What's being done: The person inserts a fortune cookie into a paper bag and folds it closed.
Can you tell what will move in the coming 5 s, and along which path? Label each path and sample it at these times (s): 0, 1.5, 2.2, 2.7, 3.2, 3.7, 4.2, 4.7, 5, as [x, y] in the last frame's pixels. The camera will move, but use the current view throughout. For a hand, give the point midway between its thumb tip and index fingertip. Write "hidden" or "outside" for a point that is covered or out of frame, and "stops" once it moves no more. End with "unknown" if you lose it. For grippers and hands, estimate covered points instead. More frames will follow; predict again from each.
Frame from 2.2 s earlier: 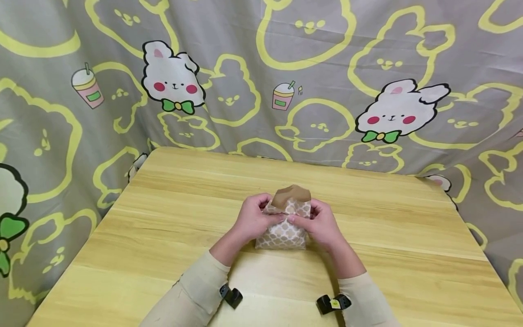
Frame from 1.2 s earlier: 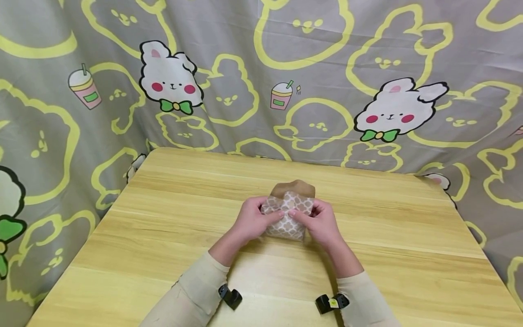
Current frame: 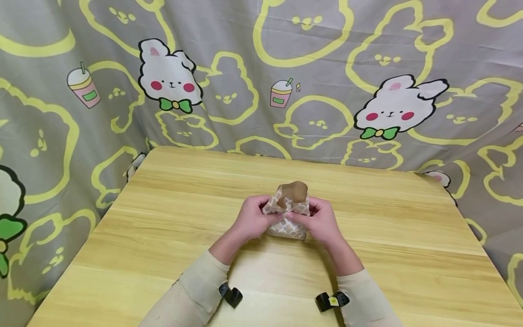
brown and white patterned paper bag: [287, 218] [286, 223] [288, 220] [285, 220] [283, 226] [286, 231] [291, 238] stops
left hand: [284, 213] [280, 198] [283, 210] [281, 206] [275, 195] [273, 202] [282, 208] [279, 211] [275, 210]
right hand: [290, 212] [298, 200] [303, 199] [302, 200] [299, 201] [303, 202] [300, 205] stops

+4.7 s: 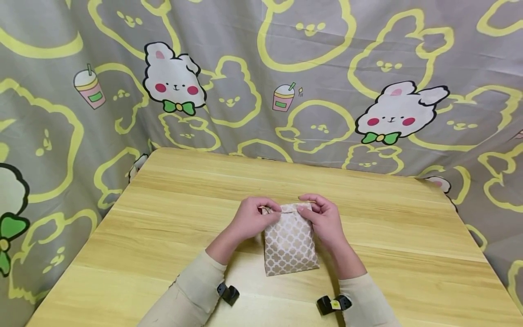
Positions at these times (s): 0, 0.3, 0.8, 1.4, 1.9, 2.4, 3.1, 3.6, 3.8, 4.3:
brown and white patterned paper bag: [290, 240] [291, 241] [286, 241] [287, 242] [287, 239] [285, 240] [285, 248] [284, 251] [283, 250] [280, 249]
right hand: [300, 204] [300, 205] [300, 206] [300, 207] [302, 207] [299, 207] [291, 216] [290, 219] [290, 218] [294, 219]

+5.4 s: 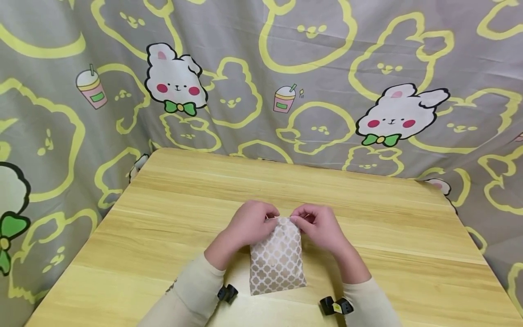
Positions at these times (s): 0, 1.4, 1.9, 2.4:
brown and white patterned paper bag: [277, 255] [286, 250] [282, 246] [281, 248]
left hand: [279, 221] [259, 222] [263, 215] [263, 217]
right hand: [292, 221] [303, 216] [301, 217] [302, 221]

